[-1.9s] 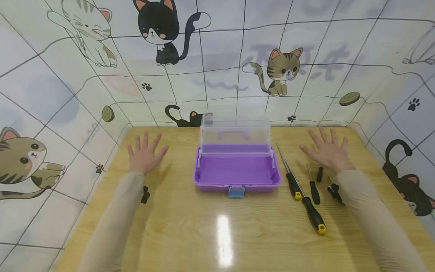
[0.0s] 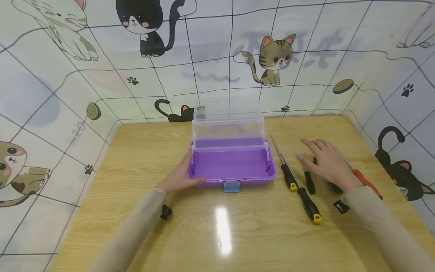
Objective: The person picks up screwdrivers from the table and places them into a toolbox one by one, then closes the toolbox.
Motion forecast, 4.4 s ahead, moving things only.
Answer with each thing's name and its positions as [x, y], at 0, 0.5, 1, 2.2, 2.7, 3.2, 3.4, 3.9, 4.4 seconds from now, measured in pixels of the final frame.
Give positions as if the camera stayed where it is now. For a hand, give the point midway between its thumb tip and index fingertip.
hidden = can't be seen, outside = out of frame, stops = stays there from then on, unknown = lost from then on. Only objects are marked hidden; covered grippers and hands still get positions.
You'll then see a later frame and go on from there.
large black and yellow screwdriver: [301, 191] [301, 191] [301, 191] [301, 191] [302, 188] [304, 178] [304, 175] [306, 172] [309, 170]
right hand: [303, 149] [308, 160] [305, 172] [305, 198] [309, 196] [313, 184] [314, 181] [316, 179] [320, 177]

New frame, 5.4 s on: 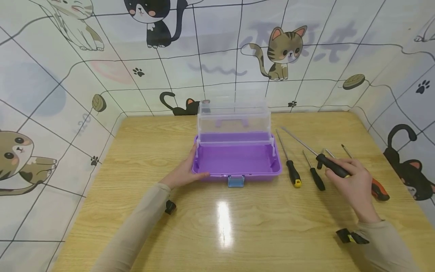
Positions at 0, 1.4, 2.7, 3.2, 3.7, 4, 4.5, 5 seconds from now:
large black and yellow screwdriver: [319, 157] [310, 148] [287, 153] [283, 156] [278, 158] [274, 158] [265, 160] [260, 160]
right hand: [333, 165] [323, 154] [300, 158] [295, 160] [290, 162] [286, 162] [277, 163] [272, 162]

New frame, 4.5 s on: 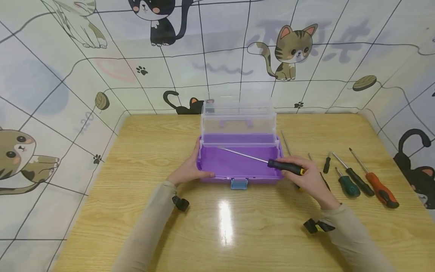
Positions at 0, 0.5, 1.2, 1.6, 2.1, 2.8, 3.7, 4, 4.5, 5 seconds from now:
large black and yellow screwdriver: [270, 163] [264, 163] [250, 166] [247, 172] stops
right hand: [283, 166] [278, 165] [261, 168] [259, 171] [258, 171] [255, 172] [272, 160] [281, 157] [294, 159] [299, 164]

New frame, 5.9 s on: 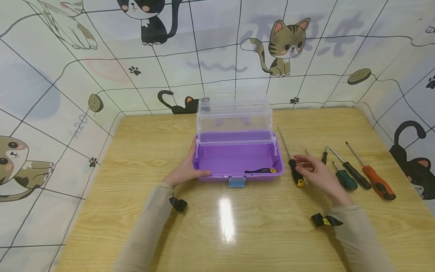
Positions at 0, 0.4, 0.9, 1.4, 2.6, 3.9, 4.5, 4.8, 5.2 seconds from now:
slimmer black and yellow screwdriver: [292, 161] [292, 161] [288, 160] [289, 159] [300, 153] [318, 145] [316, 144] [313, 144] [308, 145]
right hand: [298, 162] [297, 164] [294, 164] [293, 165] [306, 156] [324, 148] [322, 147] [319, 147] [315, 149]

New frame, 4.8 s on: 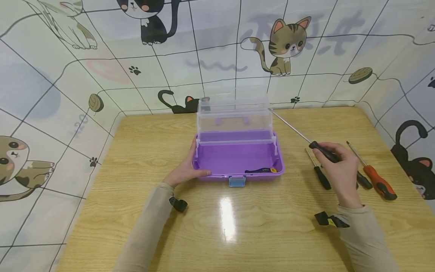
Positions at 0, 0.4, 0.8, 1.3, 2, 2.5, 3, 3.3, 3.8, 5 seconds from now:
slimmer black and yellow screwdriver: [312, 144] [307, 145] [303, 146] [296, 148] [284, 150] [276, 152] [269, 154] [265, 155] [260, 157] [250, 160]
right hand: [320, 147] [315, 148] [311, 149] [304, 150] [292, 153] [284, 155] [278, 157] [274, 158] [268, 160] [257, 161]

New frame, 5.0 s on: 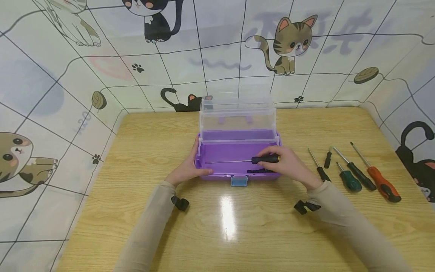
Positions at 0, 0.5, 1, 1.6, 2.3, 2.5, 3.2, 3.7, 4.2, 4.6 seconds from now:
slimmer black and yellow screwdriver: [253, 160] [248, 164] [246, 166] [242, 153] stops
right hand: [260, 161] [256, 165] [254, 166] [259, 162] [279, 160] [286, 160] [292, 159] [299, 163] [309, 164] [320, 165]

